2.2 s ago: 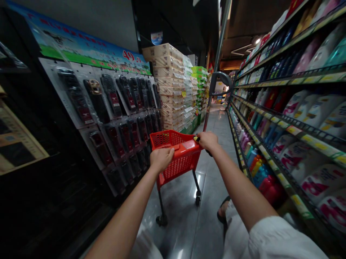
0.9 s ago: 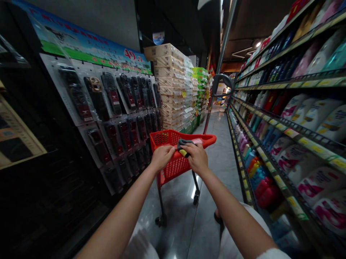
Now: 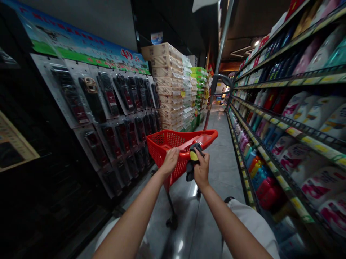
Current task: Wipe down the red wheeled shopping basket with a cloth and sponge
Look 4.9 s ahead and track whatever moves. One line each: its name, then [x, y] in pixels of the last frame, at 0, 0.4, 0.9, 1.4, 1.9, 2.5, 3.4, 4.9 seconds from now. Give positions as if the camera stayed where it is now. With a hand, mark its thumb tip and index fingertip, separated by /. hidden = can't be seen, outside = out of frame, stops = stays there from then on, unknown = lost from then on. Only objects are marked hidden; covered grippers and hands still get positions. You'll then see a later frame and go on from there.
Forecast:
red wheeled shopping basket: [175, 153] [176, 152] [178, 152] [181, 155] [184, 156] [185, 161] [185, 175] [183, 189]
gray cloth and yellow sponge: [194, 158] [198, 162] [210, 154] [224, 154] [222, 154] [208, 159] [211, 170] [193, 143]
left hand: [178, 148]/[186, 153] [179, 150]/[182, 147] [190, 151]/[192, 152] [203, 157]/[204, 151] [189, 158]/[190, 155] [188, 168]/[186, 160] [200, 186]/[197, 178] [154, 168]/[153, 161]
right hand: [196, 160]/[194, 147] [202, 161]/[198, 151] [211, 157]/[208, 148] [229, 156]/[224, 146] [227, 160]/[220, 147] [214, 165]/[206, 154] [216, 175]/[206, 169] [196, 145]/[191, 139]

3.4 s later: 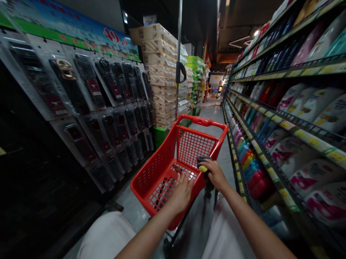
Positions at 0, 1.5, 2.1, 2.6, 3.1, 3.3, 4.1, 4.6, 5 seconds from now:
red wheeled shopping basket: [176, 170] [175, 185] [174, 184] [173, 185] [171, 180] [171, 180] [171, 175] [172, 175] [174, 176]
gray cloth and yellow sponge: [203, 165] [185, 137] [152, 137] [189, 141] [169, 139] [147, 142] [193, 114] [178, 120] [179, 125]
left hand: [191, 181]/[189, 173] [143, 163]/[143, 156] [142, 165]/[143, 156] [146, 156]/[142, 150] [141, 149]/[139, 142] [141, 149]/[139, 142] [143, 147]/[140, 140] [148, 147]/[144, 140] [148, 147]/[143, 140]
right hand: [209, 170]/[199, 164] [189, 139]/[184, 133] [153, 139]/[152, 139] [193, 143]/[188, 138] [171, 140]/[168, 139] [151, 141]/[149, 140] [197, 119]/[193, 113] [177, 120]/[179, 119] [182, 127]/[178, 123]

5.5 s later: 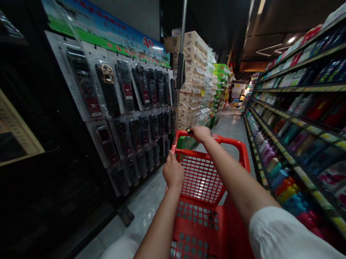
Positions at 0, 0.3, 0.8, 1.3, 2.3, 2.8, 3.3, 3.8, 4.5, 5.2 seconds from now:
red wheeled shopping basket: [203, 203] [203, 203] [203, 204] [202, 204] [200, 202] [191, 200] [190, 200] [188, 202] [189, 202] [187, 199]
gray cloth and yellow sponge: [190, 132] [181, 132] [179, 140] [178, 133] [191, 132] [172, 132] [197, 137] [218, 142] [222, 153] [215, 136]
left hand: [174, 161]/[171, 150] [174, 162]/[170, 151] [174, 161]/[170, 151] [174, 163]/[170, 151] [169, 163]/[167, 150] [159, 166]/[157, 152] [158, 165]/[155, 150] stops
right hand: [192, 132]/[192, 133] [184, 134]/[177, 130] [184, 143]/[176, 137] [180, 136]/[173, 132] [195, 135]/[192, 133] [172, 136]/[169, 136] [205, 141]/[194, 140] [224, 146]/[216, 146] [226, 158]/[220, 156] [216, 141]/[213, 141]

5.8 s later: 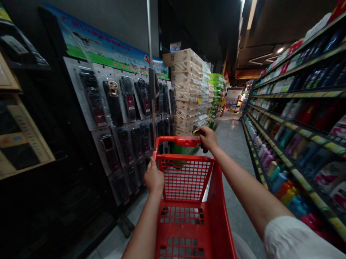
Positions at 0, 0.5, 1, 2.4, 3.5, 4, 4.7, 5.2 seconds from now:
red wheeled shopping basket: [185, 202] [190, 204] [191, 203] [189, 206] [190, 205] stops
gray cloth and yellow sponge: [198, 134] [176, 138] [166, 143] [184, 160] [199, 141] [185, 140] [201, 139] [171, 139]
left hand: [155, 170]/[151, 158] [160, 169]/[158, 158] [161, 170]/[159, 158] [160, 169]/[156, 157] [160, 167]/[157, 156] [161, 169]/[159, 156] [161, 169]/[158, 157] [163, 169]/[162, 157]
right hand: [198, 134]/[195, 131] [177, 138]/[176, 138] [166, 146]/[161, 142] [191, 161]/[186, 156] [206, 146]/[200, 139] [191, 146]/[186, 142] [205, 142]/[202, 140] [175, 140]/[170, 138]

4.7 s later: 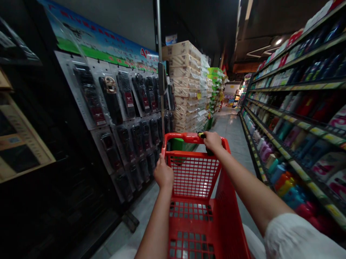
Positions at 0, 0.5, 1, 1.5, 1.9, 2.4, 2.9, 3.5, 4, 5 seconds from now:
red wheeled shopping basket: [195, 200] [197, 199] [199, 203] [200, 203] [199, 204] [199, 206] [198, 210] [202, 221] [201, 216] [196, 207]
gray cloth and yellow sponge: [202, 135] [172, 135] [176, 153] [176, 154] [176, 152] [166, 164] [165, 182] [163, 215] [159, 249] [167, 162]
left hand: [164, 166]/[160, 154] [166, 165]/[164, 154] [167, 165]/[164, 154] [168, 164]/[165, 154] [163, 165]/[164, 158] [154, 169]/[162, 162] [146, 173]/[162, 165] [160, 178]/[164, 180] [156, 180]/[162, 180] [163, 177]/[167, 168]
right hand: [207, 138]/[204, 135] [176, 137]/[171, 135] [180, 153]/[174, 150] [179, 155]/[175, 154] [182, 154]/[174, 146] [171, 166]/[164, 161] [172, 184]/[161, 178] [168, 221]/[157, 214] outside/[152, 252] [165, 166]/[166, 158]

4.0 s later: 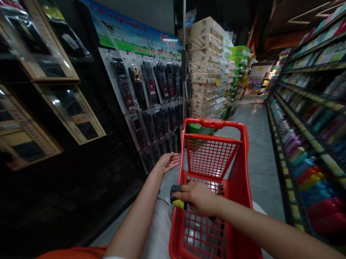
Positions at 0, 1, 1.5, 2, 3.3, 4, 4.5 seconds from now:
red wheeled shopping basket: [211, 184] [207, 178] [207, 179] [208, 180] [209, 179] [206, 173] [205, 173]
gray cloth and yellow sponge: [178, 197] [184, 142] [184, 147] [183, 161] [184, 165] [222, 148] [222, 149]
left hand: [175, 154]/[180, 154] [180, 153]/[183, 147] [180, 153]/[183, 147] [179, 153]/[182, 148] [181, 150]/[181, 148] [184, 148]/[179, 141] [183, 148]/[178, 142]
right hand: [184, 205]/[173, 198] [182, 145]/[183, 138] [182, 150]/[182, 143] [182, 161]/[181, 156] [182, 165]/[181, 161] [222, 150]/[224, 144] [224, 154]/[226, 146]

